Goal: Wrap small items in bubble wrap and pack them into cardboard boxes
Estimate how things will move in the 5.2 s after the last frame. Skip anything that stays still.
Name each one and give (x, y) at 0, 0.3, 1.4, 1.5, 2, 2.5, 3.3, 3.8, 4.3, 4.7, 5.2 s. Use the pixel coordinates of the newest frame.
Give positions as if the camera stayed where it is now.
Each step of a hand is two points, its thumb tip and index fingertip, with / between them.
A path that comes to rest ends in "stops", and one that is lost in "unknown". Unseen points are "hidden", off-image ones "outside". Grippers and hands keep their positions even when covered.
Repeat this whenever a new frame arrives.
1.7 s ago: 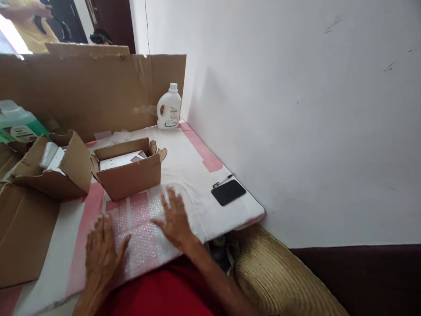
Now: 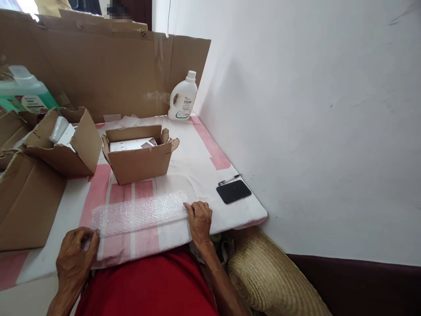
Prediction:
clear bubble wrap sheet: (140, 214) (141, 213) (140, 214) (144, 214) (154, 215) (157, 212) (164, 224) (167, 226) (167, 225) (166, 225) (166, 216)
left hand: (96, 233)/(92, 234) (113, 229)/(110, 215) (121, 241)/(123, 225) (127, 248)/(129, 229) (132, 250)/(140, 239) (135, 251)/(141, 243) (138, 249)/(150, 251) (147, 254)/(159, 251) (150, 256)/(159, 253) (148, 253)/(159, 252) (150, 239)/(158, 234)
right hand: (186, 203)/(188, 212) (186, 202)/(190, 209) (175, 218)/(178, 195) (179, 213)/(179, 191) (177, 212)/(177, 188) (140, 245)/(141, 243) (175, 251)/(167, 245) (177, 184)/(175, 177) (176, 175)/(173, 175) (176, 183)/(172, 178) (178, 239)/(174, 236)

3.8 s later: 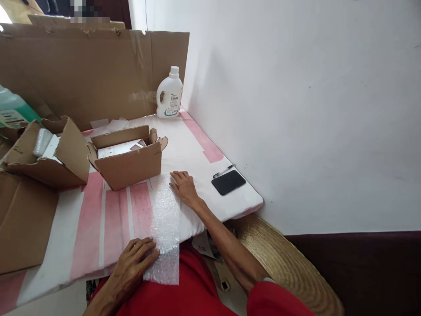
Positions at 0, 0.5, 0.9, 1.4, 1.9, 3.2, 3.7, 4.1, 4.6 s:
clear bubble wrap sheet: (165, 226) (165, 225) (164, 226) (163, 217) (165, 205) (168, 217) (167, 218) (166, 212) (163, 208)
left hand: (147, 258)/(160, 252) (150, 259)/(159, 254) (148, 257)/(159, 254) (149, 242)/(156, 235) (158, 214)/(152, 202) (162, 215)/(162, 210) (164, 232)/(165, 219) (157, 216)/(157, 205) (164, 218)/(164, 199)
right hand: (172, 183)/(169, 176) (170, 175)/(167, 175) (170, 182)/(166, 178) (177, 238)/(173, 236) (177, 213)/(176, 215) (180, 221)/(180, 224) (178, 224)/(176, 214) (176, 213)/(175, 207) (164, 211)/(164, 194)

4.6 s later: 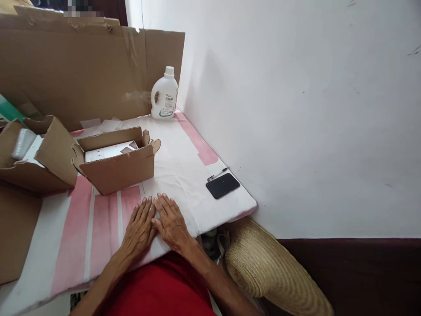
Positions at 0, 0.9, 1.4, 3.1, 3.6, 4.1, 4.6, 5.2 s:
clear bubble wrap sheet: (155, 213) (124, 108) (116, 150) (107, 174) outside outside outside outside
open cardboard box with white package: (116, 162) (116, 162) (114, 162) (111, 190) (24, 234) (31, 214) stops
folded bubble wrap pad: (24, 143) (24, 143) (24, 143) (24, 143) (24, 143) (24, 143) (55, 162) hidden
left hand: (156, 224)/(156, 205) (111, 174)/(101, 154) (109, 177)/(113, 164) unknown
right hand: (156, 218)/(156, 199) (149, 130)/(141, 124) (130, 162)/(127, 160) (138, 165)/(133, 154) (50, 181)/(53, 182) (28, 155)/(21, 143) (33, 159)/(32, 150) (40, 161)/(43, 157)

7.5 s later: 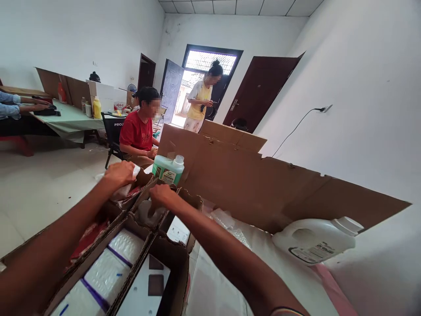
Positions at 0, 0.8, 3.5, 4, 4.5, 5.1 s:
open cardboard box with white package: (155, 283) hidden hidden hidden (237, 311) (236, 310)
folded bubble wrap pad: (218, 216) (314, 230) hidden hidden hidden hidden
folded bubble wrap pad: (128, 180) outside hidden hidden hidden hidden
folded bubble wrap pad: (149, 212) (314, 234) hidden hidden hidden hidden
clear bubble wrap sheet: hidden hidden (234, 231) (261, 225) hidden hidden
left hand: (137, 171)/(131, 168) outside unknown
right hand: (151, 207)/(153, 201) (339, 240)/(337, 244) (240, 243)/(242, 229) (270, 213)/(265, 213) unknown

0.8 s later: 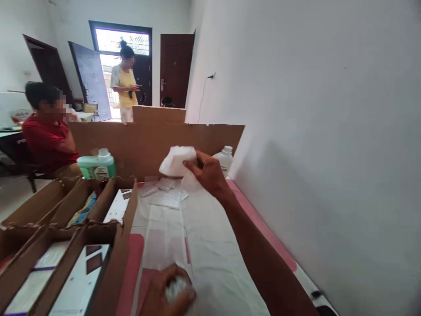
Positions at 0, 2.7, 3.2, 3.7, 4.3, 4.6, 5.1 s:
clear bubble wrap sheet: hidden (163, 189) (173, 175) (297, 213) outside outside outside
right hand: (185, 161)/(188, 164) (169, 194)/(169, 185) (177, 164)/(176, 166) (345, 217)/(358, 230) outside outside outside

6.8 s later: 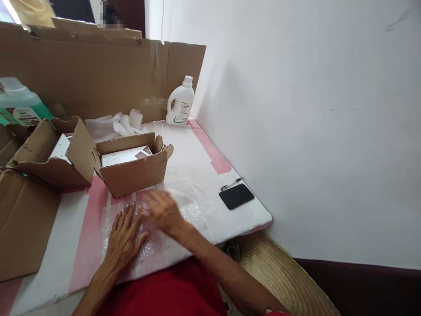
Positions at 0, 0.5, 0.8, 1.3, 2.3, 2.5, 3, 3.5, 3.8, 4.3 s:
clear bubble wrap sheet: (151, 233) (151, 227) (151, 228) (150, 243) (145, 227) (147, 226) (150, 223) (146, 223) (149, 219) (158, 230)
left hand: (142, 232)/(141, 212) (133, 233)/(123, 211) (129, 233)/(116, 212) (104, 283)/(116, 255) (104, 250)/(99, 249) (105, 249)/(100, 249) (133, 244)/(134, 224) (136, 241)/(131, 218) (132, 237)/(129, 217) (136, 274)/(141, 249)
right hand: (139, 214)/(140, 200) (153, 211)/(159, 191) (171, 203)/(177, 185) (194, 256)/(185, 227) (193, 216)/(196, 222) (193, 216)/(196, 221) (131, 261)/(134, 227) (176, 231)/(180, 207) (180, 221)/(177, 220) (188, 203)/(184, 203)

